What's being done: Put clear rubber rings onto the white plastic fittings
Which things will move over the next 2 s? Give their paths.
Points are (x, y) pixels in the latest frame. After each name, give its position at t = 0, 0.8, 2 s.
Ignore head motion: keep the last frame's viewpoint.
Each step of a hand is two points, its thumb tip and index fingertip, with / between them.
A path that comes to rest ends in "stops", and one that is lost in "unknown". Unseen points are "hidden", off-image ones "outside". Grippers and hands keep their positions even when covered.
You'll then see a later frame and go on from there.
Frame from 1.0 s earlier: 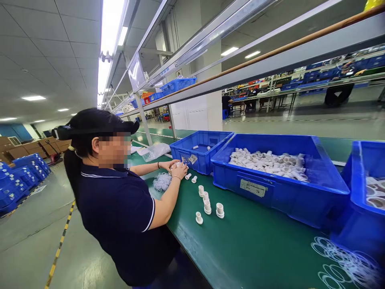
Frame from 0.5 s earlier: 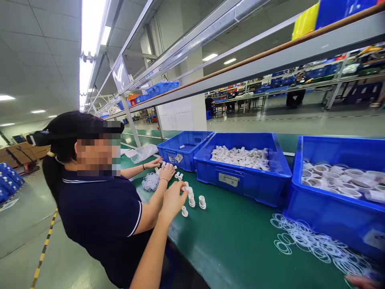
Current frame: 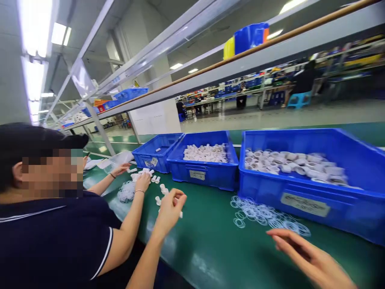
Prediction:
white plastic fitting: hidden (252, 223) (266, 237)
clear rubber ring: hidden (283, 235) (270, 237)
left hand: (184, 197)/(184, 197) (257, 221)/(253, 219) (272, 238)/(262, 235)
right hand: (275, 242)/(269, 237) (285, 235)/(286, 241) (272, 238)/(271, 241)

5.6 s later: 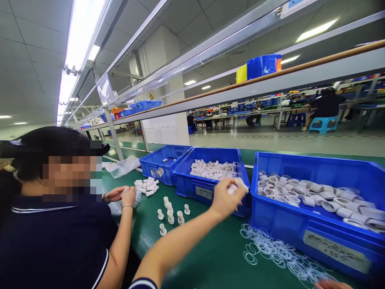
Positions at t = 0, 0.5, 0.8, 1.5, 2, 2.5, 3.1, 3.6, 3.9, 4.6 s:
white plastic fitting: (241, 185) (250, 255) (260, 259) (265, 270) (250, 260) (250, 257) (252, 260) (252, 261) (251, 260) (245, 251)
white plastic fitting: (232, 189) (244, 262) (249, 268) (247, 270) hidden hidden hidden hidden hidden hidden
clear rubber ring: hidden hidden hidden (270, 271) (264, 265) (265, 267) (267, 270) (265, 270) (265, 268) (257, 256)
left hand: (244, 189)/(240, 185) (264, 271)/(260, 254) (268, 277)/(265, 259) (273, 287)/(263, 275) (267, 274)/(267, 269) (264, 270)/(265, 253) (265, 274)/(266, 256) (265, 273)/(268, 264) (263, 272)/(267, 261) (257, 261)/(256, 253)

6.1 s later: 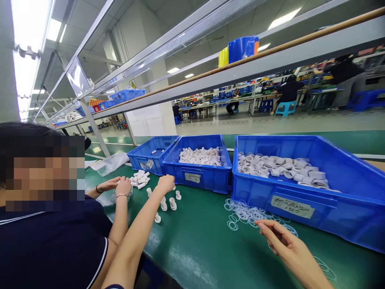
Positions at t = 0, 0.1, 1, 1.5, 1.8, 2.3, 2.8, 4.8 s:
clear rubber ring: hidden hidden hidden hidden hidden (275, 230) (257, 230) hidden
left hand: (176, 184)/(174, 183) (176, 185)/(174, 183) (254, 222)/(257, 228) (254, 224)/(248, 225) (257, 227)/(253, 228) (260, 231)/(256, 232) (258, 233)/(254, 222) unknown
right hand: (259, 225)/(257, 224) (263, 224)/(260, 223) (252, 227)/(252, 234) (282, 229)/(278, 228) (279, 230)/(276, 231) (277, 232)/(275, 234) (263, 227)/(262, 232) (269, 223)/(267, 223)

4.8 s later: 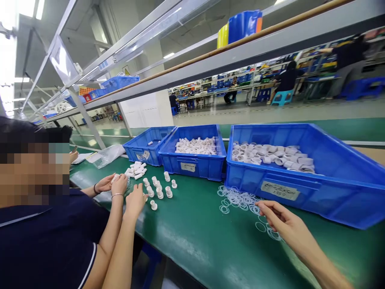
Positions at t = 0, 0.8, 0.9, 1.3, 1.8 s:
clear rubber ring: hidden hidden hidden (259, 210) (248, 214)
right hand: (257, 205)/(255, 205) (250, 207)/(250, 216) (258, 205)/(258, 211) (260, 211)/(260, 214) (249, 210)/(251, 219)

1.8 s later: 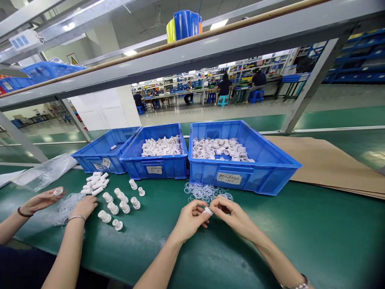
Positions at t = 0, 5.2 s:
white plastic fitting: (207, 213) (119, 220)
left hand: (213, 213)/(209, 207) (67, 186)/(78, 193)

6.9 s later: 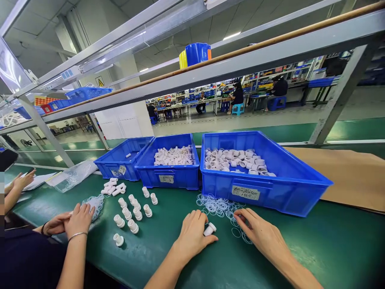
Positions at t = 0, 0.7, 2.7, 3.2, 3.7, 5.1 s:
white plastic fitting: (209, 230) (217, 228) hidden (141, 241) stops
white plastic fitting: hidden hidden hidden hidden (196, 218) (220, 237)
clear rubber ring: (236, 217) (220, 225) hidden hidden hidden hidden
left hand: (216, 241)/(208, 226) (221, 231)/(218, 220) (144, 226)/(143, 222) unknown
right hand: (236, 216)/(236, 218) (222, 221)/(221, 226) unknown

